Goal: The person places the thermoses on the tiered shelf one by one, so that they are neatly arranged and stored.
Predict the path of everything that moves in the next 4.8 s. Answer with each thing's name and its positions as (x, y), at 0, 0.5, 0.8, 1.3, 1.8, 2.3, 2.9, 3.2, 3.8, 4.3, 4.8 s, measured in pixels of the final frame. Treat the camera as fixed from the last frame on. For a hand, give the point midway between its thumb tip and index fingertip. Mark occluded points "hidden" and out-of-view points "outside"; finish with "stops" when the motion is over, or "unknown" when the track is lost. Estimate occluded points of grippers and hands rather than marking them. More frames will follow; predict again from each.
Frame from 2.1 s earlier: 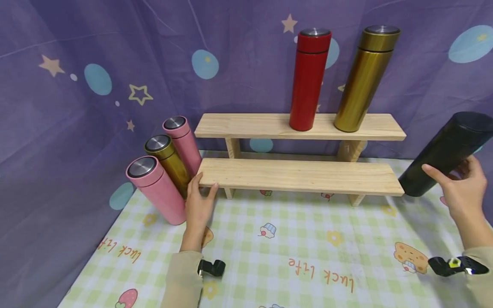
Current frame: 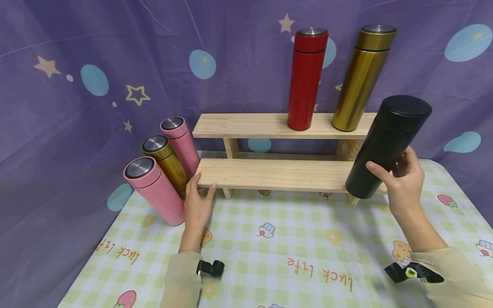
black thermos: (385, 146) (359, 148) (348, 147) (331, 144) (311, 138) (288, 135) (270, 122) (267, 113) (262, 95) (256, 88) (252, 84)
right hand: (373, 153) (349, 152) (338, 151) (321, 147) (302, 141) (280, 138) (263, 124) (261, 115) (256, 96) (251, 88) (247, 84)

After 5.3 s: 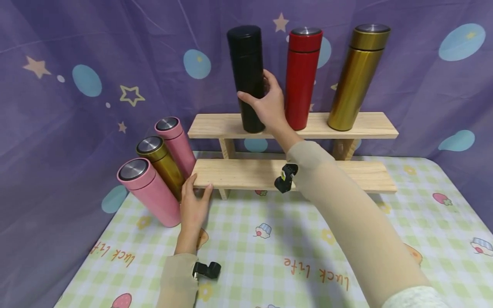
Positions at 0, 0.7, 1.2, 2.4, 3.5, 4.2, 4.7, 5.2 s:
right hand: (244, 80) (244, 79) (243, 80) (258, 95) (307, 138) (344, 162) (366, 170) (385, 173)

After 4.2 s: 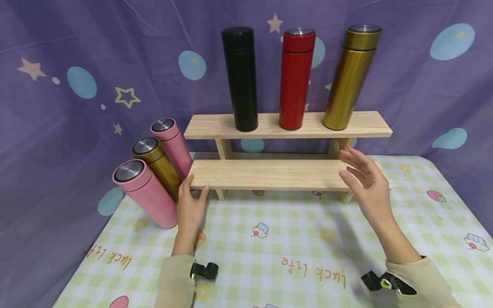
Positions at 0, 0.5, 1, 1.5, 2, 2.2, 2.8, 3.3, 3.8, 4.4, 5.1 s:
right hand: (339, 161) (361, 168) (379, 171) (385, 173) (379, 173) (375, 174) stops

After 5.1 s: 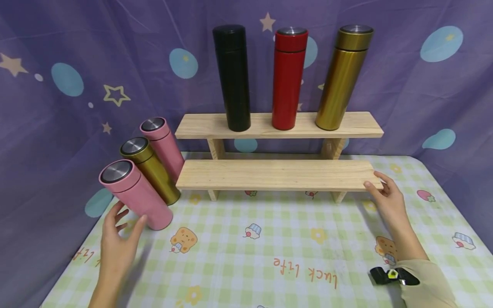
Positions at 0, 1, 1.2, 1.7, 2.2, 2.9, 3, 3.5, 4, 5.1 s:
pink thermos with steel lid: (136, 195) (136, 194) (136, 194) (136, 196) (134, 199) (159, 189) (164, 189) (198, 182) (225, 173) (276, 162)
left hand: (127, 207) (134, 197) (134, 197) (135, 199) (133, 202) (158, 194) (163, 194) (196, 187) (221, 178) (272, 166)

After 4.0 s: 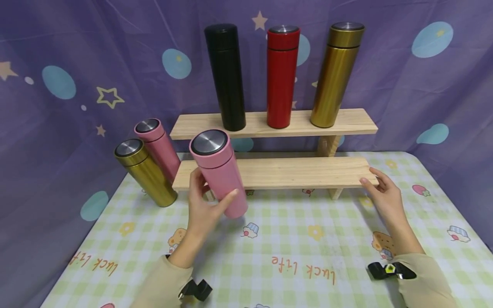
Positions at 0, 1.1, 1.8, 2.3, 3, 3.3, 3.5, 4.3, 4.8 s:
pink thermos with steel lid: (220, 173) (272, 161) (285, 157) (299, 149) (316, 141) (325, 138) (328, 138) (335, 135) (338, 134)
left hand: (217, 177) (267, 165) (280, 161) (293, 153) (310, 144) (317, 141) (320, 140) (327, 138) (329, 135)

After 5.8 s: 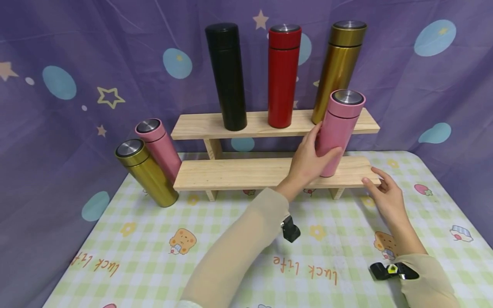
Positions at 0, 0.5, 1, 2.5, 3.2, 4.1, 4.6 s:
left hand: (326, 134) (311, 141) (285, 158) (201, 188) (161, 193) (136, 188) (134, 180)

